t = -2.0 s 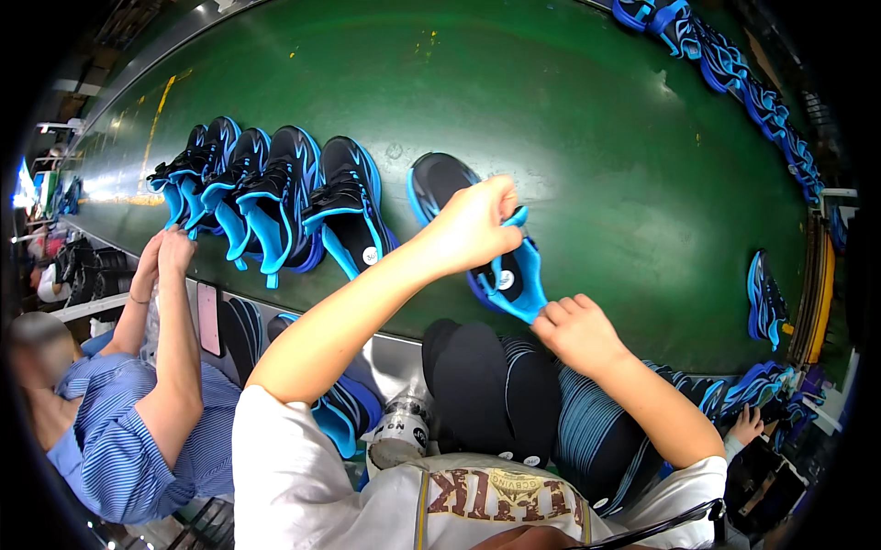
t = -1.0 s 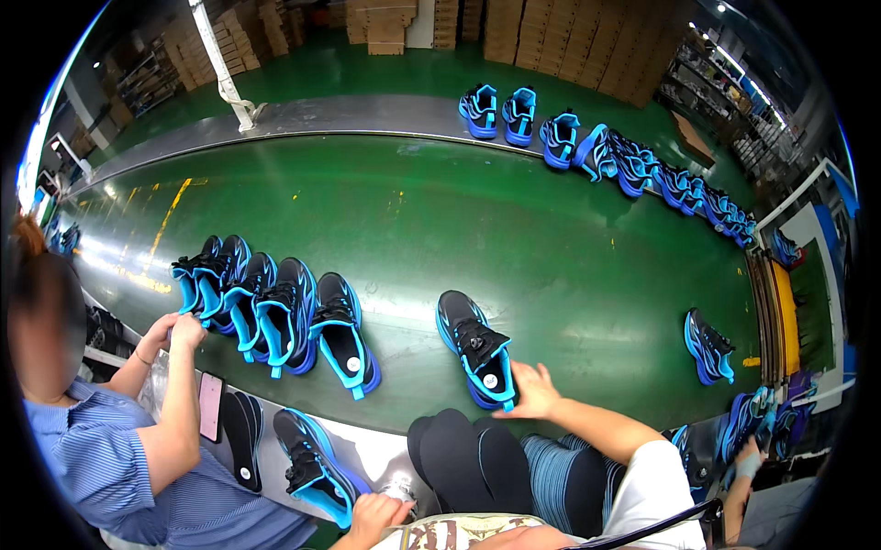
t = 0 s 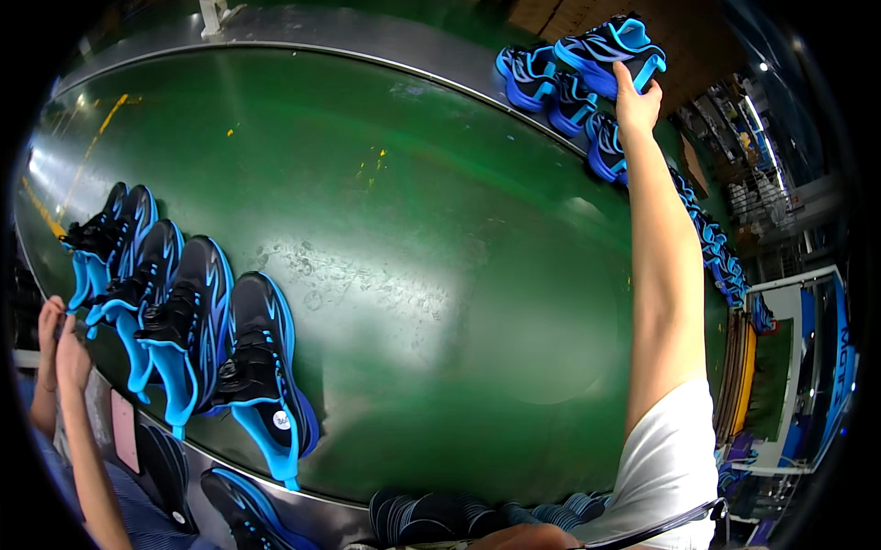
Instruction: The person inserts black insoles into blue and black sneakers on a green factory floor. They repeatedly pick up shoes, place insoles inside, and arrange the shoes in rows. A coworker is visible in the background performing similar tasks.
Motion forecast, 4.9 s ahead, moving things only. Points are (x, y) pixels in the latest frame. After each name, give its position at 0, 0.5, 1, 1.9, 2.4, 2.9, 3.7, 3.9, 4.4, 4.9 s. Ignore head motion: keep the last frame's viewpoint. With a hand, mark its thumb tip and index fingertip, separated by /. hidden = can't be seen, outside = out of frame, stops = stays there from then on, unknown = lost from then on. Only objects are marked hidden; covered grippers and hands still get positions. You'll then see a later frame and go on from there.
black and blue sneaker: (606, 58) (577, 74) (580, 73) (586, 115) (626, 348) (635, 166) (626, 165) (607, 261) (514, 371) (514, 371)
black and blue sneaker: (571, 106) (571, 106) (571, 106) (590, 176) (600, 240) (604, 335) (604, 335) (604, 335) (604, 335) (622, 269)
black and blue sneaker: (526, 77) (526, 77) (526, 77) (526, 77) (526, 77) (526, 77) (605, 126) (624, 184) (604, 367) (605, 373)
left hand: (66, 340)/(56, 312) (54, 320)/(48, 298) (59, 316)/(54, 300) (67, 319)/(68, 313) unknown
right hand: (613, 67)/(647, 84) (580, 88)/(631, 65) (582, 79)/(639, 73) (588, 123)/(590, 126) (720, 351)/(717, 326) (640, 151)/(652, 165) (631, 153)/(639, 162) (630, 247)/(639, 251) (622, 363)/(649, 324) (634, 295)/(650, 285)

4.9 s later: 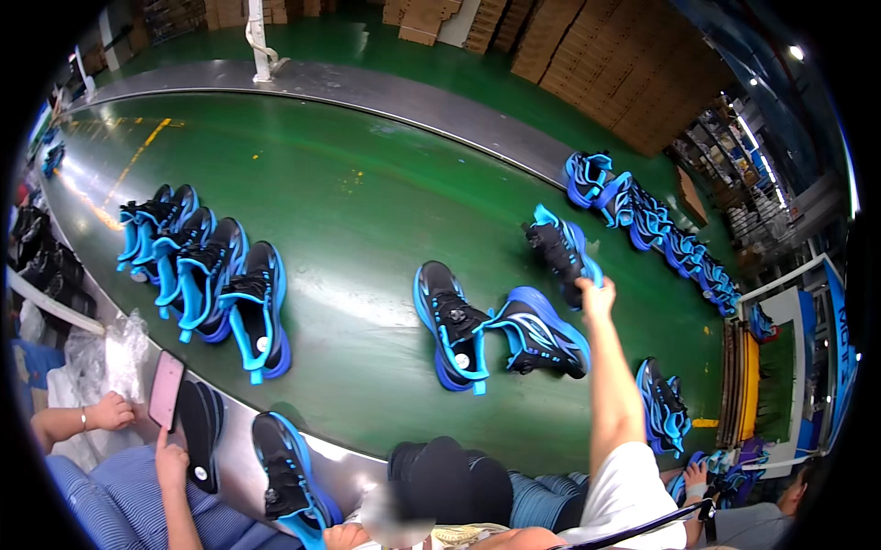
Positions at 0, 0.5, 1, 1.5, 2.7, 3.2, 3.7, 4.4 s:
black and blue sneaker: (562, 254) (368, 281) stops
black and blue sneaker: (540, 334) (540, 334) (543, 327) (577, 334) (430, 313) stops
black and blue sneaker: (655, 407) (655, 407) (655, 407) (655, 407) (655, 407) (655, 407) (635, 390) (569, 393)
black and blue sneaker: (674, 404) (674, 404) (674, 404) (674, 404) (674, 404) (666, 406) (647, 387) (570, 366)
left hand: (181, 448)/(166, 421) (191, 455)/(186, 434) (184, 437)/(180, 414) (380, 523)/(374, 517) (416, 524)/(409, 519) (394, 512)/(394, 511) (365, 500)/(367, 493) (477, 466)/(468, 455)
right hand: (582, 280)/(600, 273) (541, 219)/(543, 210) (504, 306)/(481, 312) (559, 322)/(552, 332) (552, 379)/(552, 363) (654, 449)/(670, 438) (643, 417)/(647, 416) (471, 527)/(492, 504)

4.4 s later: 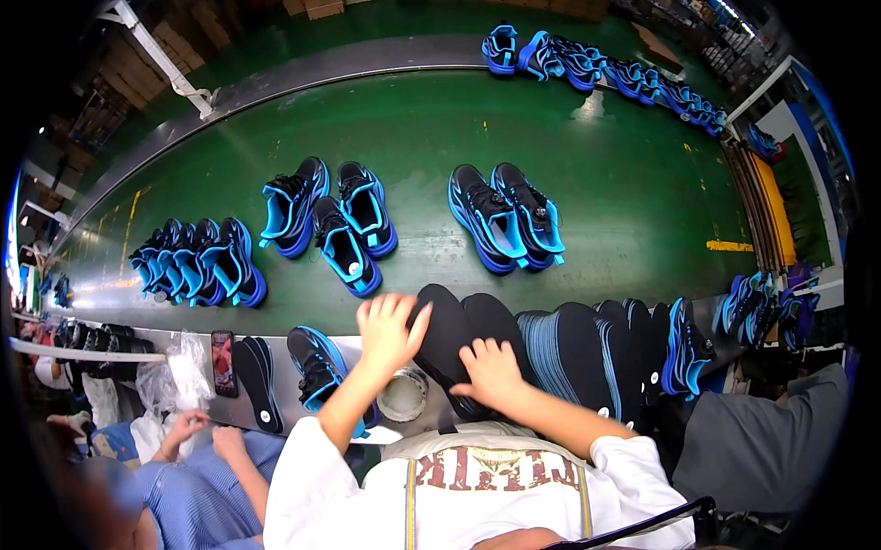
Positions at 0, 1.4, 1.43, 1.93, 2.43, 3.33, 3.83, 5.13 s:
black and blue sneaker: (485, 219) (472, 225) (472, 224) (473, 227) (473, 228) (472, 225) (475, 232) (449, 230)
black insole with blue underside: (447, 341) (493, 239) (494, 238) (489, 232) (491, 230) (487, 227) (488, 244) (464, 227)
left hand: (426, 313)/(414, 304) (477, 189)/(466, 192) (480, 189)/(467, 192) (476, 189)/(471, 197) (476, 190)/(472, 193) (467, 199)/(459, 182) (478, 230)/(467, 209) (469, 165)/(463, 170)
right hand: (459, 386)/(470, 355) (497, 260)/(503, 244) (500, 262)/(505, 248) (492, 243)/(490, 243) (500, 255)/(497, 250) (488, 258)/(492, 250) (520, 295)/(515, 282) (548, 387)/(562, 354)

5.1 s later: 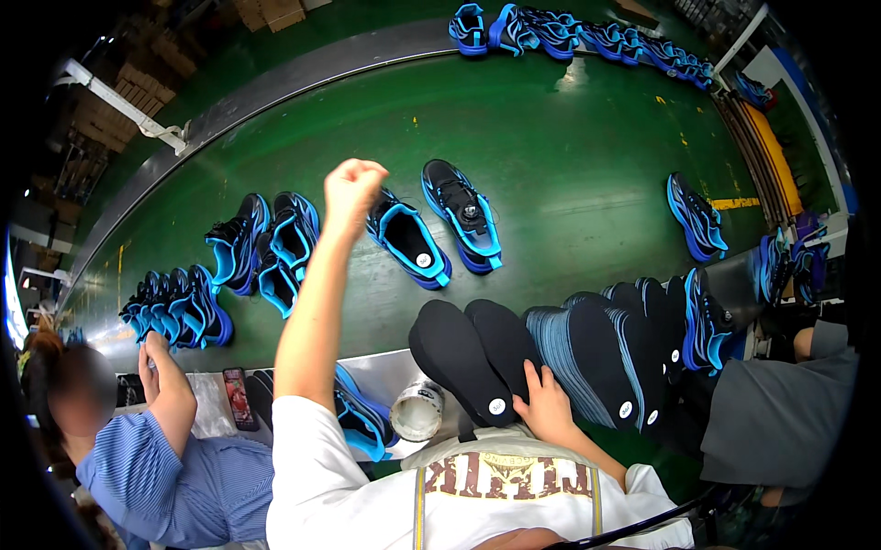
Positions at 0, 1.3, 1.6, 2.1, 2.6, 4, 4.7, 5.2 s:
black and blue sneaker: (461, 216) (476, 224) (476, 221) (468, 222) (476, 223) (469, 218) (446, 231) (449, 221)
black and blue sneaker: (695, 216) (695, 216) (695, 216) (695, 216) (695, 216) (695, 216) (679, 208) (537, 206)
black insole with blue underside: (504, 346) (510, 242) (486, 221) (480, 227) (487, 229) (480, 223) (448, 239) (456, 230)
left hand: (380, 176)/(373, 184) (466, 191)/(456, 197) (468, 191)/(461, 194) (458, 196)/(449, 186) (464, 199)/(460, 195) (443, 211)/(438, 200) (417, 214)/(409, 208) (391, 195)/(398, 188)
right hand: (516, 401)/(529, 364) (518, 242)/(525, 248) (496, 242)/(499, 235) (500, 248)/(501, 245) (502, 245)/(501, 241) (513, 276)/(504, 257) (692, 241)/(697, 236) (547, 268)/(542, 254)

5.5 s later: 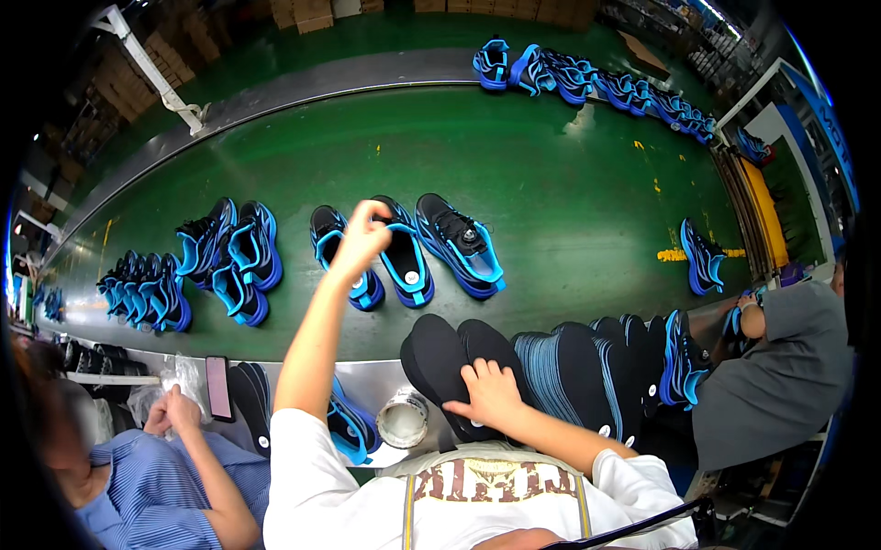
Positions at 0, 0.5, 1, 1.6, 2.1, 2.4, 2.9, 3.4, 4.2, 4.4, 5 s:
black and blue sneaker: (460, 245) (450, 242) (466, 262) (462, 260) (458, 256) (467, 260) (465, 261) (465, 263) (465, 261) (463, 267) (449, 255)
black insole with blue underside: (443, 368) (463, 376) (504, 267) (472, 264) (471, 264) (480, 267) (476, 264) (474, 268) (479, 273) (478, 282) (457, 258)
left hand: (386, 234)/(388, 223) (457, 246)/(439, 226) (458, 220)/(460, 244) (455, 228)/(458, 253) (459, 227)/(457, 234) (465, 230)/(464, 238) (460, 228)/(464, 236) (457, 229)/(461, 236) (472, 253)/(462, 237) (465, 264)/(460, 253) (425, 235)/(418, 227)
right hand: (452, 407)/(468, 377) (495, 440)/(507, 414) (534, 297)/(539, 294) (477, 276)/(481, 278) (477, 279)/(482, 267) (492, 291)/(494, 288) (481, 283)/(479, 279) (478, 289)/(476, 287) (484, 314)/(492, 306) (510, 329)/(507, 314) (580, 239)/(580, 218)

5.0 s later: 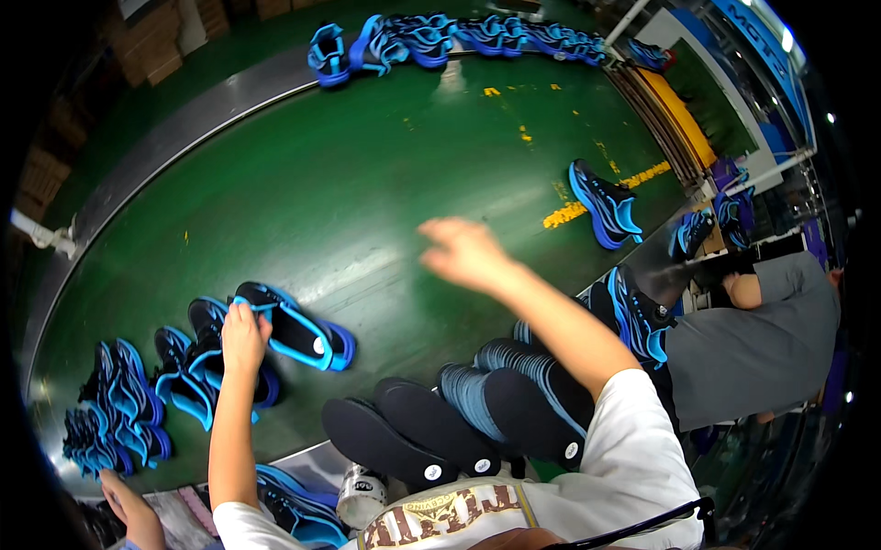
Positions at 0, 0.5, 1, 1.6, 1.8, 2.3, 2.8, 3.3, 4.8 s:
black and blue sneaker: (295, 326) (292, 326) (296, 330) (277, 332) stops
black and blue sneaker: (604, 203) (599, 205) (379, 275) (340, 295) (342, 291) (372, 298) stops
black insole with blue underside: (299, 333) (299, 336) (301, 342) (282, 349) stops
black insole with blue underside: hidden hidden (444, 422) (444, 422) (442, 418) (447, 415) (458, 429) (420, 331) (385, 299)
left hand: (260, 318)/(249, 313) (263, 324)/(254, 320) (263, 321)/(262, 328) (362, 281)/(316, 265) (332, 268)/(310, 259) (347, 264)/(350, 265) (344, 267)/(344, 267) (352, 269)/(356, 272) (353, 278)/(359, 284)
right hand: (433, 257)/(427, 228) (611, 238)/(620, 232) (433, 330)/(417, 290) (477, 444)/(489, 417) (475, 441)/(487, 410) (480, 447)/(482, 408) (501, 455)/(504, 435) (429, 318)/(432, 317) (409, 320)/(401, 309)

